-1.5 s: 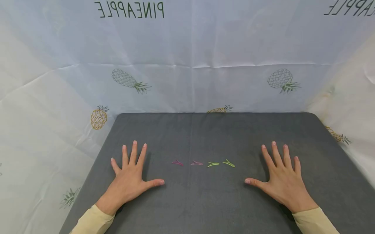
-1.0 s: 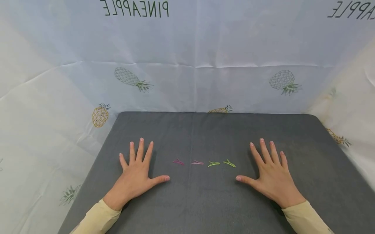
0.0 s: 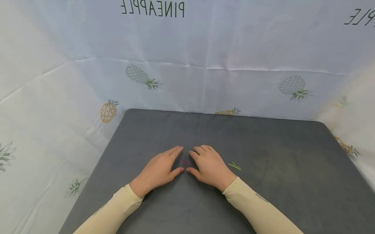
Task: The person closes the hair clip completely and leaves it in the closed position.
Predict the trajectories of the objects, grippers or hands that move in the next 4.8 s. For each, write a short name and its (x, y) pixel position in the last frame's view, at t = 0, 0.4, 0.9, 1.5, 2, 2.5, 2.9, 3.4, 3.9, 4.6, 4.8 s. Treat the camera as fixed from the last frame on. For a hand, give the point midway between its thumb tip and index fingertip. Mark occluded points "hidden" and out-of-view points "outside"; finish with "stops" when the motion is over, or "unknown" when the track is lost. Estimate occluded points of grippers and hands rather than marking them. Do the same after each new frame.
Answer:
left hand: (182, 160) (184, 161) (184, 163) (184, 165) (184, 167) stops

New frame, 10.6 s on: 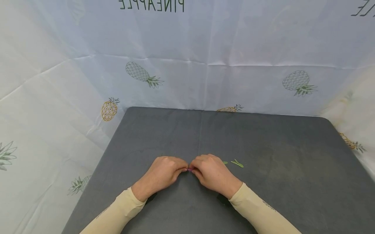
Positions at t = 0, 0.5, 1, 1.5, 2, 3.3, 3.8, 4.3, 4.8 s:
magenta snap hair clip: (189, 169) (190, 168) (186, 164) (187, 162) hidden hidden hidden hidden hidden
left hand: (187, 172) (188, 170) (185, 166) (185, 163) (201, 160) (204, 167) stops
right hand: (191, 173) (191, 171) (200, 167) (209, 165) (208, 164) (209, 166) (210, 168) stops

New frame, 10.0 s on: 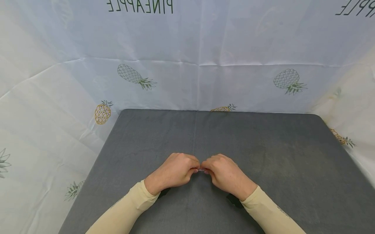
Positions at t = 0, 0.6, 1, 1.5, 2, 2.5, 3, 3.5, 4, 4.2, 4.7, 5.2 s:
light pink snap hair clip: (201, 170) (201, 171) (200, 170) (200, 169) (202, 170) (203, 166) (203, 163) hidden hidden hidden (204, 163) (204, 163)
left hand: (197, 173) (197, 173) (197, 173) (197, 171) (199, 170) (201, 167) (200, 164) (212, 163) (214, 165) (215, 164) (210, 164) (210, 166)
right hand: (205, 174) (206, 174) (204, 174) (203, 173) (204, 172) (209, 165) (219, 162) (220, 164) (219, 164) (219, 163) (217, 164) (216, 167)

